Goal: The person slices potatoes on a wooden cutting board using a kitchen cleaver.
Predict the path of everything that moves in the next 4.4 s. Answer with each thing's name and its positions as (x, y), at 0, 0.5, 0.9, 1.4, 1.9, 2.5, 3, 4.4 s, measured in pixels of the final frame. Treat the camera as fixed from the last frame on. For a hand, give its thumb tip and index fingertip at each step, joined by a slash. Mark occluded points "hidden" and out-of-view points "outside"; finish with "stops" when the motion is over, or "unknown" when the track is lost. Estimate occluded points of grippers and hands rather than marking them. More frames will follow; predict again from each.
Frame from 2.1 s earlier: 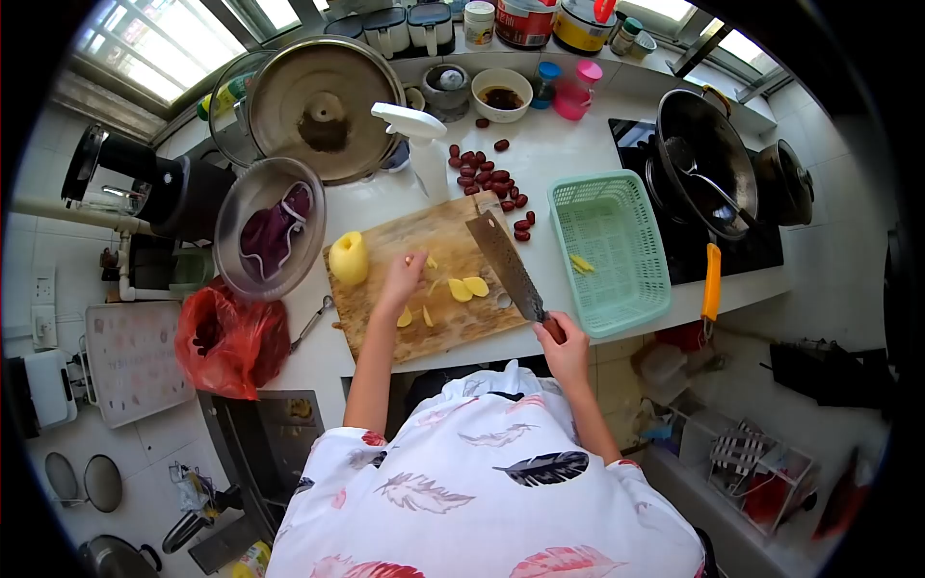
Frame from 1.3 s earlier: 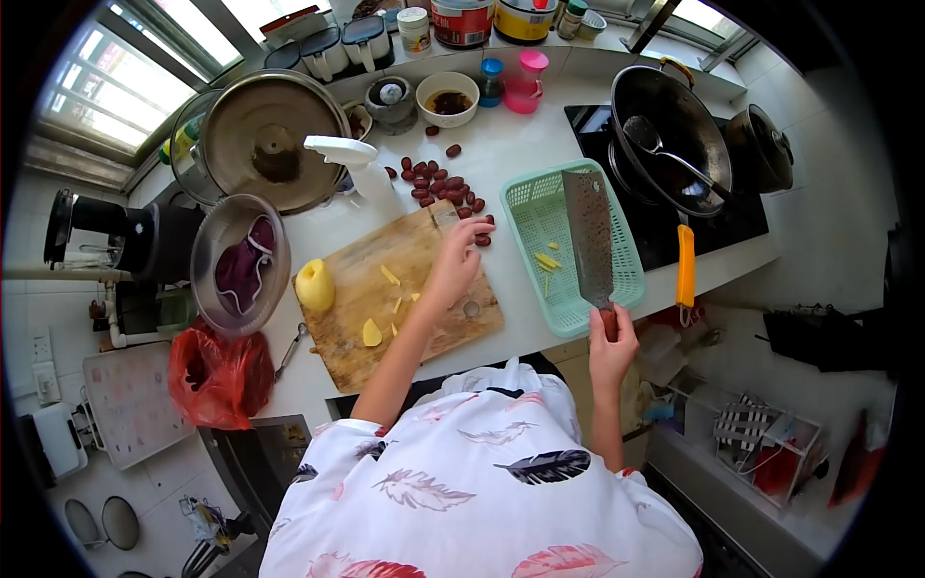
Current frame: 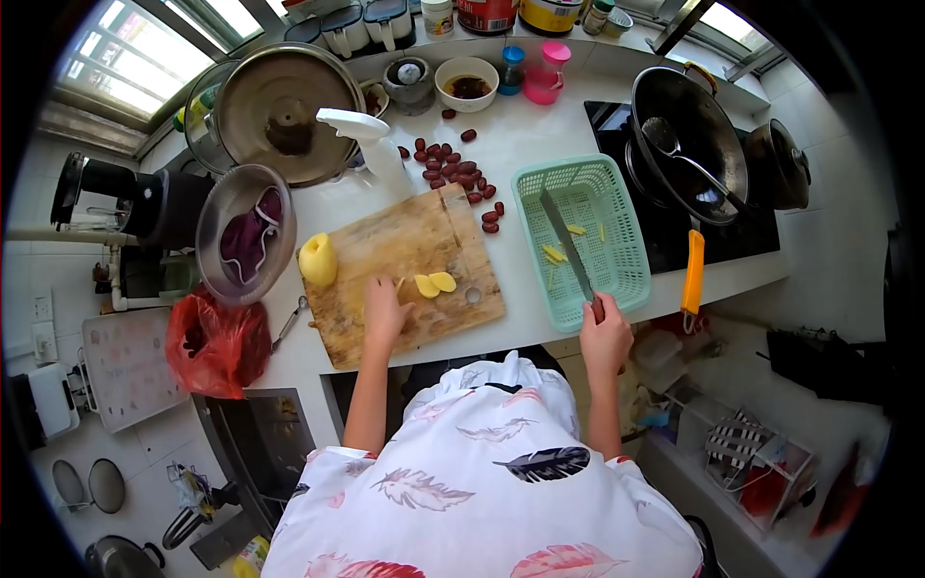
kitchen cleaver: (568, 246) (527, 249) (537, 249) (465, 283) (448, 299) (458, 296) (460, 291) (411, 324)
thin potato strip: hidden hidden hidden (420, 315) (408, 319) (404, 305) (405, 303) (404, 323)
left hand: (410, 306)/(395, 285) (402, 319)/(398, 300) (411, 305)/(405, 292) (410, 313)/(409, 307) (412, 324)/(398, 296) (404, 308)/(403, 292) (409, 309)/(405, 298) (390, 338)/(394, 327)
right hand: (591, 304)/(601, 294) (550, 300)/(560, 289) (560, 307)/(570, 295) (507, 338)/(516, 324) (487, 351)/(494, 339) (495, 347)/(503, 336) (498, 342)/(506, 330) (446, 369)/(453, 360)

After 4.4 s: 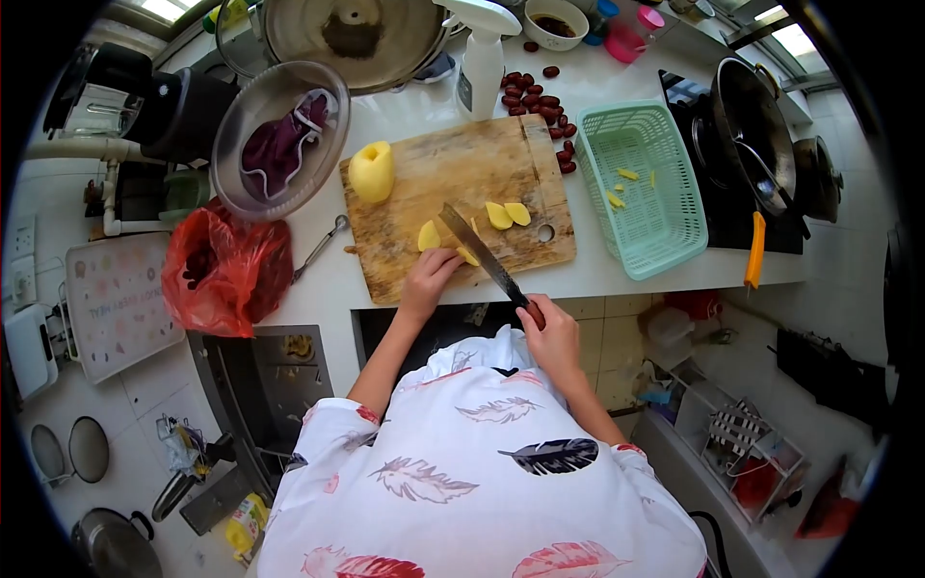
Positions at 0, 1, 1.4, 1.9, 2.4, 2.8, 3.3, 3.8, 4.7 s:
kitchen cleaver: (484, 256) (476, 258) (470, 252) (501, 226) (560, 204) (639, 194) (637, 208) (636, 217) (619, 226)
left hand: (450, 271)/(458, 258) (451, 270)/(459, 256) (450, 270)/(459, 255) (457, 264)/(464, 246) (467, 246)/(478, 232) (464, 250)/(464, 240) (468, 250)/(478, 240) (470, 255)/(478, 242) (507, 269)/(506, 260)
right hand: (521, 311)/(528, 301) (514, 312)/(518, 302) (501, 307)/(506, 300) (529, 289)/(538, 291) (573, 276)/(580, 282) (638, 259)/(639, 258) (664, 270)/(668, 254) (670, 276)/(673, 260) (663, 272)/(664, 258)

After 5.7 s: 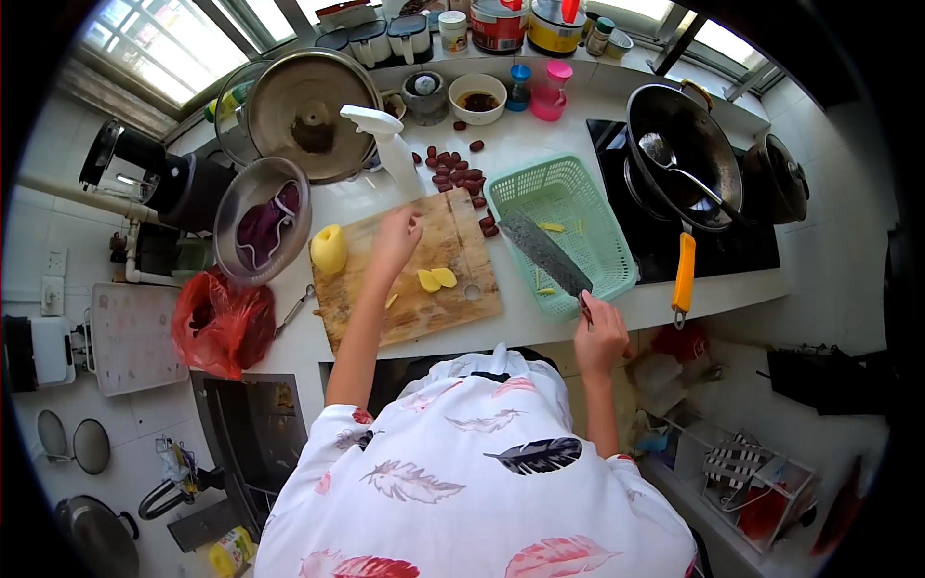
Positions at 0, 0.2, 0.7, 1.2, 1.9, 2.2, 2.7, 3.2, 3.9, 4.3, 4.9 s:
kitchen cleaver: (549, 256) (534, 238) (557, 238) (528, 256) (480, 267) (471, 263) (457, 265) (456, 267) (436, 281) (419, 295) (418, 297)
potato slice: (428, 280) (428, 280) (428, 280) (429, 280) (410, 326) (410, 325) (410, 307) (419, 318) (422, 298) stops
thin potato strip: (392, 301) (418, 289) (500, 254) hidden hidden hidden hidden hidden hidden hidden hidden
left hand: (422, 228)/(417, 217) (394, 300)/(385, 292) (500, 265)/(489, 260) (431, 291)/(422, 270) (413, 304)/(403, 288) (418, 333)/(409, 313) (408, 310)/(413, 295) (417, 298)/(425, 299) (415, 302)/(409, 294) (420, 315)/(418, 303) (414, 319)/(419, 306)
right hand: (586, 308)/(586, 294) (568, 292)/(571, 279) (579, 293)/(583, 280) (551, 319)/(562, 308) (514, 321)/(523, 311) (508, 313)/(517, 303) (499, 313)/(507, 301) (499, 312)/(507, 300) (471, 327)/(481, 323) (470, 319)/(473, 313) (470, 315)/(471, 310)

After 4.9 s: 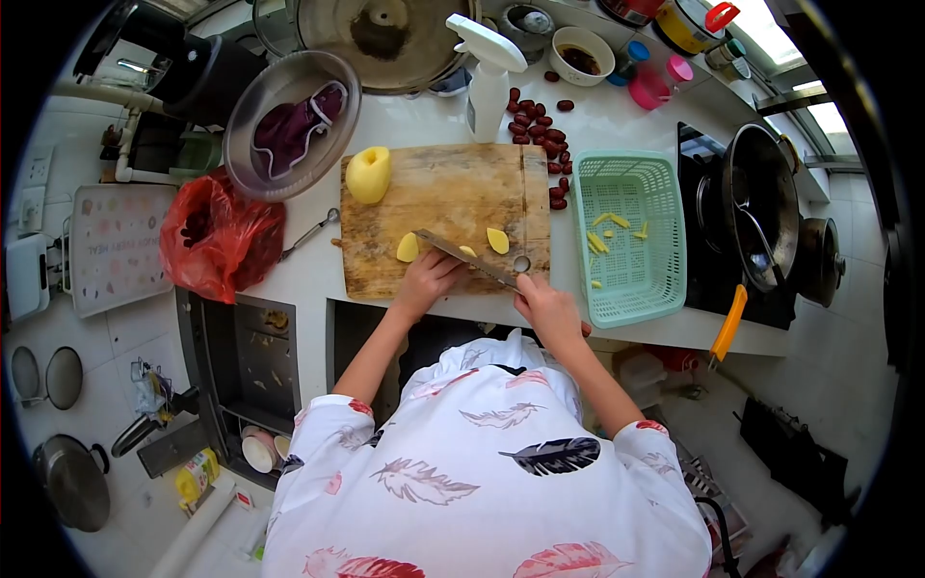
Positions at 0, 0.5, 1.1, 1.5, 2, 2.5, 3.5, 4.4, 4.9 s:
kitchen cleaver: (468, 259) (465, 256) (461, 250) (466, 259) (463, 264) (462, 263) (468, 272) (465, 266) (473, 277)
right hand: (521, 294)/(525, 290) (517, 294)/(522, 291) (511, 291)/(515, 287) (517, 301)/(521, 300) (517, 304)/(520, 302) (515, 305)/(515, 301) (521, 312)/(522, 309) (519, 309)/(518, 303) (528, 319)/(526, 315)

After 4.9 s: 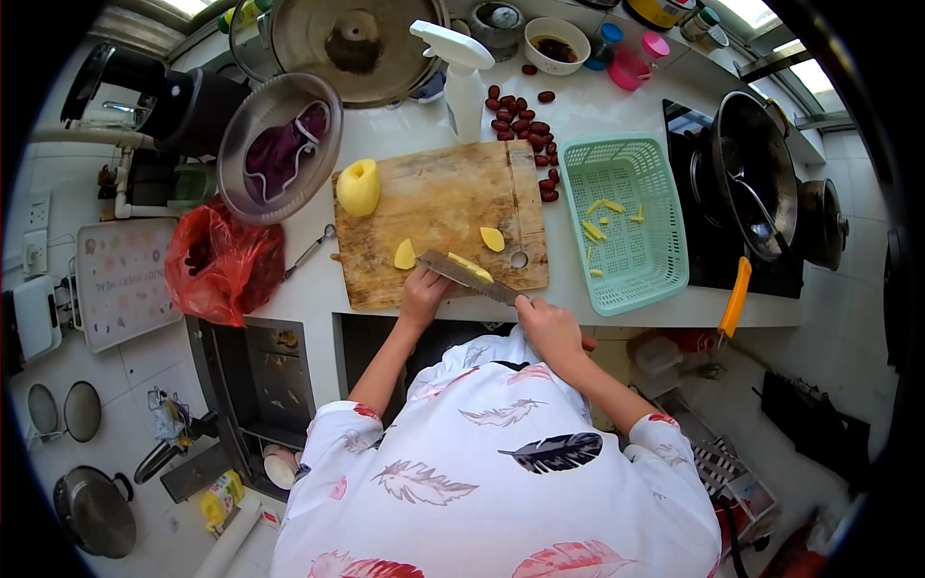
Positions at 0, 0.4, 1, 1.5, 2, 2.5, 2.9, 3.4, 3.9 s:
kitchen cleaver: (471, 277) (469, 274) (489, 263) (506, 299) (574, 296) (605, 295) (630, 268) (537, 253) (539, 249)
potato slice: (491, 238) (491, 238) (491, 238) (491, 238) (491, 238) (491, 238) (491, 238) (491, 238) (499, 282)
bunch of potato strips: (471, 267) (471, 267) (486, 260) (505, 274) (584, 277) (618, 240) (603, 231) stops
left hand: (445, 284)/(450, 274) (448, 282)/(452, 273) (449, 268)/(451, 258) (462, 272)/(465, 257) (600, 281)/(614, 254) (640, 237)/(650, 224) (497, 231)/(506, 214) (482, 266)/(495, 246) (496, 288)/(514, 279)
right hand: (530, 314)/(528, 310) (523, 312)/(522, 306) (531, 303)/(539, 303) (573, 323)/(574, 312) (623, 331)/(627, 322) (646, 338)/(650, 335) (629, 327)/(635, 331) (561, 309)/(568, 313) (560, 306)/(565, 309)

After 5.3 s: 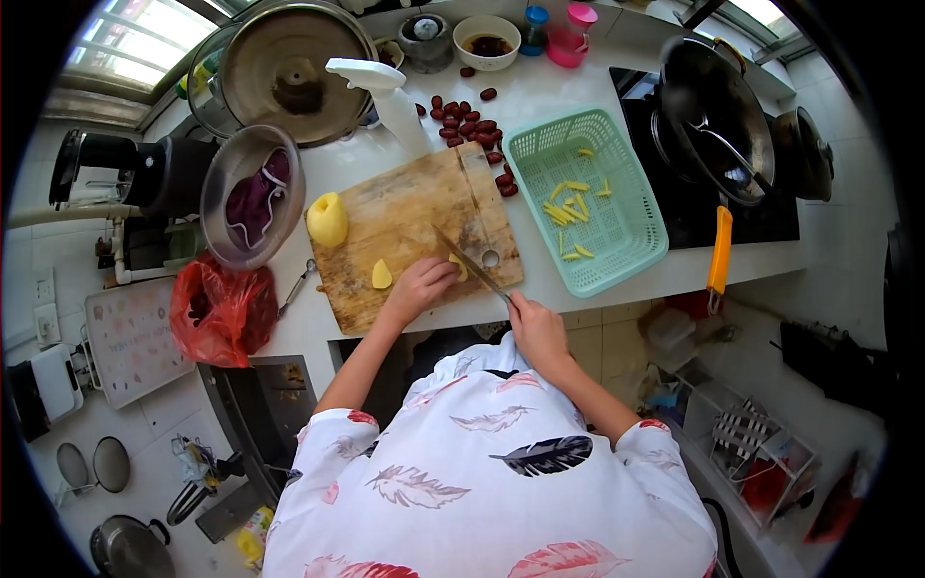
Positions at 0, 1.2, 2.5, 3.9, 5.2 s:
kitchen cleaver: (473, 264) (456, 263) (454, 264) (458, 280) (470, 284)
right hand: (512, 307)/(517, 306) (492, 317)/(494, 311) (496, 320)/(496, 310) (501, 331)/(502, 319) (512, 336)/(510, 326)

